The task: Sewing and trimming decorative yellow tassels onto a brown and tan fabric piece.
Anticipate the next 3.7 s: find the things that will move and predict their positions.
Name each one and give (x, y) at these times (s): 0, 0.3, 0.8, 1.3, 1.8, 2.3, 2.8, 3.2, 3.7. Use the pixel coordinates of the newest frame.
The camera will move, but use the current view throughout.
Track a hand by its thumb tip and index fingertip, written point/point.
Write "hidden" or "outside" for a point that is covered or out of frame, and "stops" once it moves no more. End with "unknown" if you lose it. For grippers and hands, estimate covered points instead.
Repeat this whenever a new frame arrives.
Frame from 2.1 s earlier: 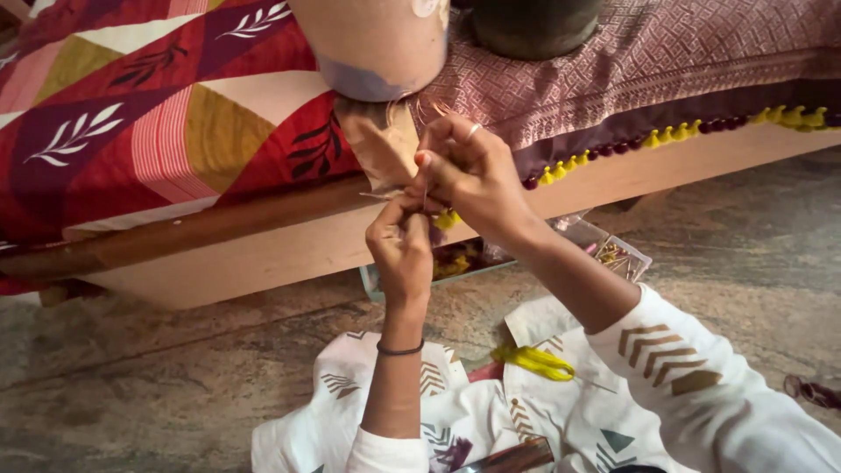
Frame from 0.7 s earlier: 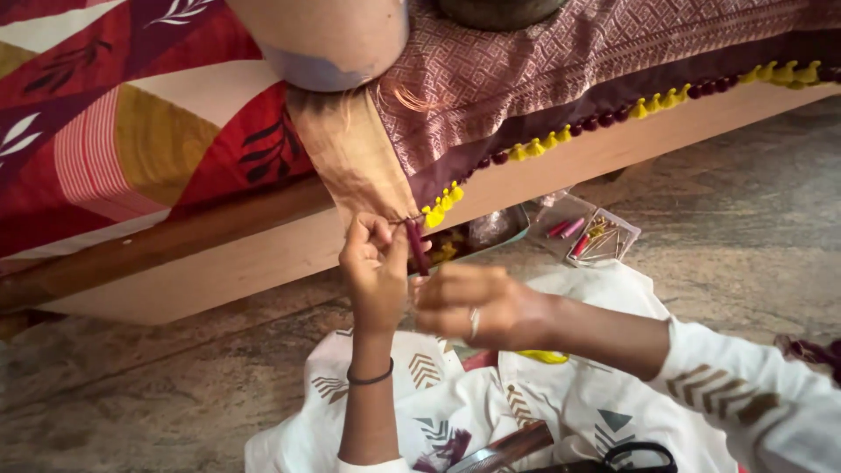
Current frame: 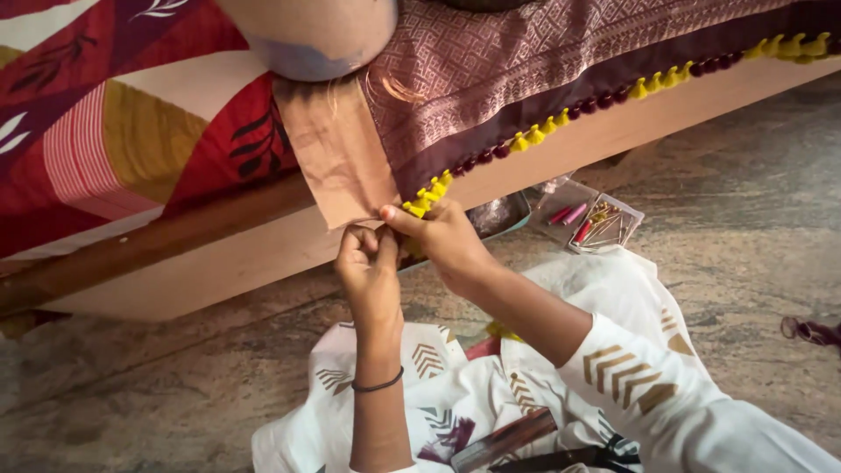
brown comb: (503, 440) (503, 440) (503, 440) (480, 369) (505, 234) (483, 262) (529, 255) (525, 283) (591, 381)
maroon thread bundle: (392, 231) (398, 233) (401, 206) (417, 239) (414, 222) (405, 224) (415, 239) (417, 234) (407, 232)
left hand: (391, 229)/(380, 246) (383, 229)/(394, 221) (387, 190)/(397, 195) (402, 219)/(416, 213) (401, 207)/(413, 200) (393, 204)/(401, 205) (407, 221)/(420, 226) (408, 225)/(424, 224) (414, 241)/(420, 237)
right hand: (389, 211)/(388, 222) (400, 234)/(402, 238) (482, 355)/(468, 338) (524, 365)/(503, 356) (490, 228)/(461, 217) (497, 248)/(476, 232) (487, 226)/(462, 227) (508, 287)/(496, 279) (443, 249)/(433, 246)

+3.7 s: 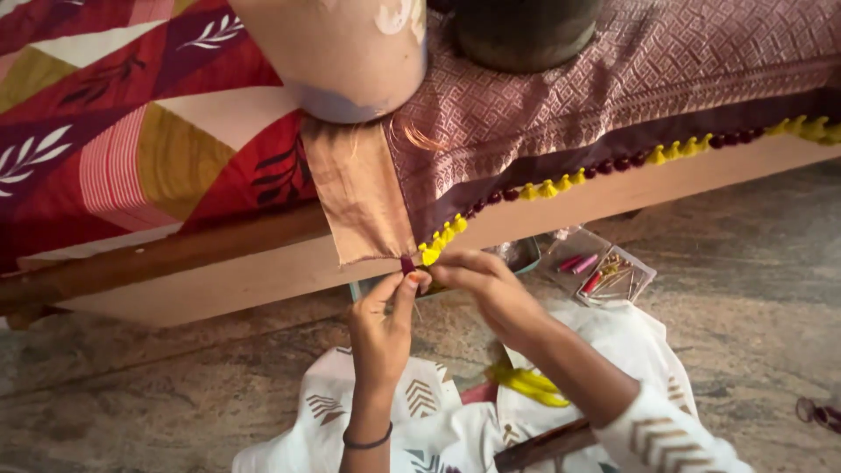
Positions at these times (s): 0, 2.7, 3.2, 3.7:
maroon thread bundle: (407, 265) (389, 251) (404, 257) (393, 244)
left hand: (413, 275)/(420, 271) (392, 253)/(390, 254) (408, 260)/(407, 258) (400, 251)/(403, 245)

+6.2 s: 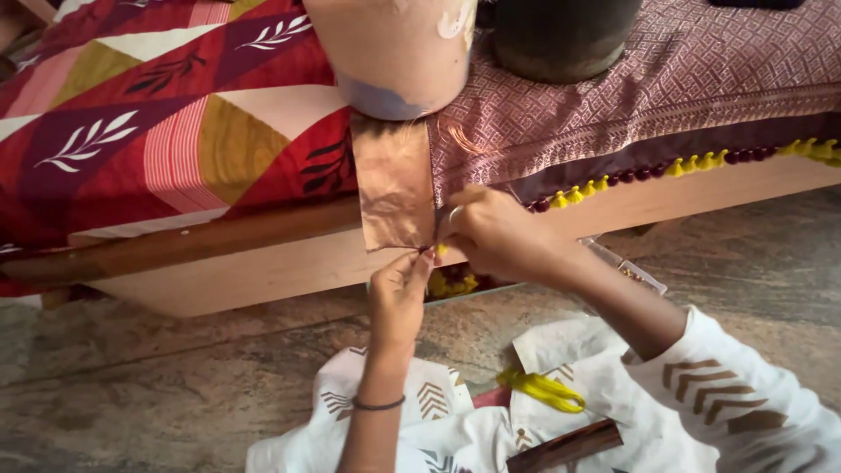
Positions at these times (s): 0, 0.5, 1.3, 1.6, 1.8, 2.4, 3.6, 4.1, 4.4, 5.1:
left hand: (430, 257)/(440, 264) (430, 264)/(428, 260) (428, 263)/(426, 257) (425, 265)/(421, 258) (421, 266)/(417, 258) (424, 265)/(418, 256) (430, 264)/(445, 265) (426, 263)/(424, 256) (422, 261)/(419, 254) (420, 263)/(424, 260)
right hand: (453, 242)/(445, 241) (399, 245)/(408, 240) (416, 238)/(413, 230) (380, 254)/(383, 251) (378, 261)/(375, 253) (354, 272)/(355, 260) (444, 271)/(439, 256) (420, 247)/(410, 240) (395, 239)/(381, 236) (461, 262)/(445, 252)

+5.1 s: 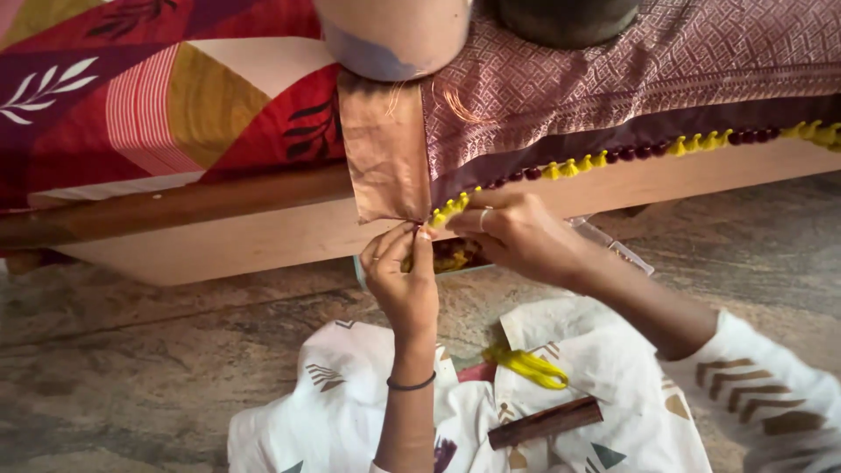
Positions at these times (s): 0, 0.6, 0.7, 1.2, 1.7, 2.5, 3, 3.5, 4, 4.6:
left hand: (424, 234)/(428, 231) (422, 234)/(420, 228) (418, 235)/(419, 230) (415, 231)/(410, 226) (421, 229)/(424, 229) (424, 237)/(422, 221) (416, 226)/(418, 224) (422, 226)/(417, 222) (412, 214)/(410, 216) (429, 220)/(430, 218)
right hand: (468, 235)/(451, 224) (427, 225)/(418, 218) (442, 226)/(436, 217) (441, 242)/(423, 227) (439, 226)/(442, 220) (432, 214)/(428, 219) (429, 242)/(432, 242) (432, 229)/(427, 217) (445, 227)/(448, 226) (446, 216)/(445, 215)

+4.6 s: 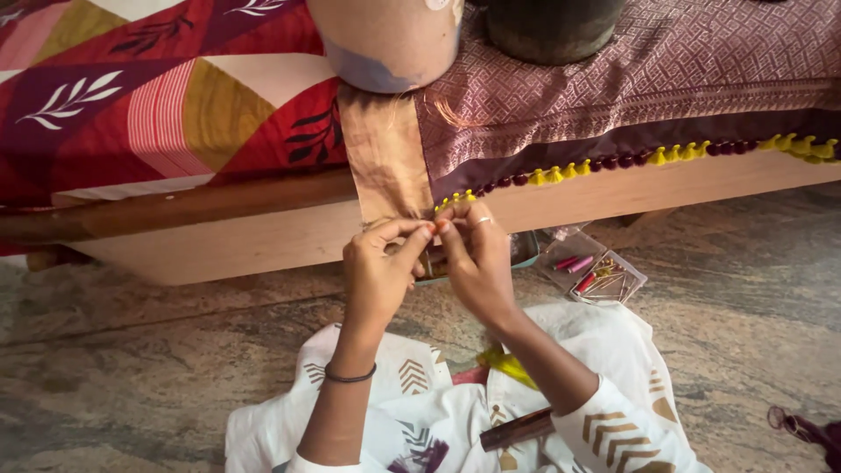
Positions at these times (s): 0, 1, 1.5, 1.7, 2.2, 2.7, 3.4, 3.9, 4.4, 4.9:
black-handled scissors: hidden hidden hidden hidden hidden outside outside (561, 360) (553, 321) (553, 312)
maroon thread bundle: hidden (424, 240) (430, 232) (434, 232) (432, 236) (432, 222) (434, 232) (415, 217) stops
left hand: (425, 227)/(426, 226) (409, 217)/(405, 214) (401, 205)/(406, 215) (404, 205)/(424, 228) (424, 207)/(428, 229) (429, 230)/(424, 200) (427, 219)/(414, 224) (399, 219)/(401, 223) (395, 217)/(399, 220) (408, 221)/(410, 226)
right hand: (441, 223)/(441, 222) (428, 226)/(428, 218) (457, 207)/(459, 203) (455, 203)/(456, 201) (445, 210)/(447, 208) (525, 397)/(529, 397) outside (569, 423)/(577, 416) (567, 358)/(580, 376) (554, 351)/(573, 363)

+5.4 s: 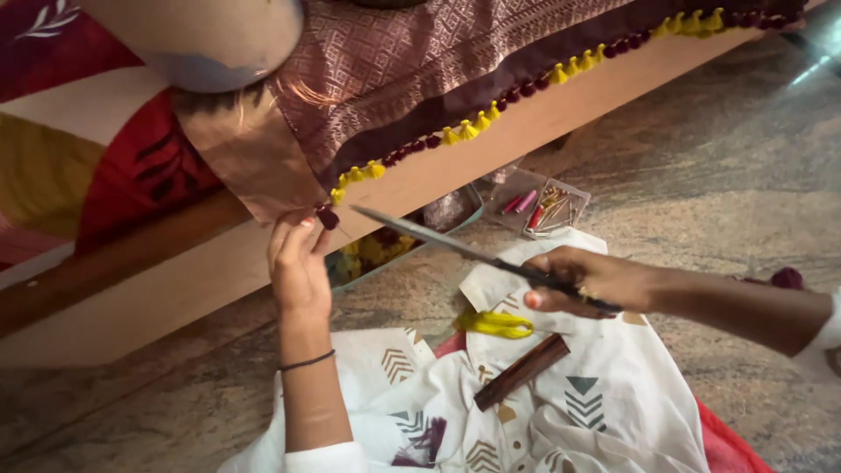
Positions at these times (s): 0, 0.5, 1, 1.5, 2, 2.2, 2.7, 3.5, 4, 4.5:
black-handled scissors: (493, 261) (474, 206) (441, 199) (435, 202) (438, 200) (437, 202) (449, 203) (537, 418) (553, 391) (553, 391)
maroon thread bundle: (327, 217) (339, 242) (332, 241) (336, 243) (338, 243) (340, 244) (341, 245) (379, 285) (390, 278) (478, 299)
left hand: (306, 220)/(307, 206) (331, 228)/(347, 221) (328, 236)/(344, 224) (330, 236)/(346, 226) (331, 236)/(347, 230) (331, 237)/(347, 231) (332, 237)/(347, 235) (367, 274)/(378, 270) (371, 260)/(380, 255) (349, 249)/(342, 245)
right hand: (526, 299)/(545, 305) (518, 256)/(543, 223) (485, 245)/(506, 208) (486, 238)/(493, 209) (484, 250)/(512, 208) (480, 247)/(504, 213) (494, 246)/(498, 212) (548, 395)/(546, 384) (431, 295)/(437, 304) (535, 315)/(554, 329)

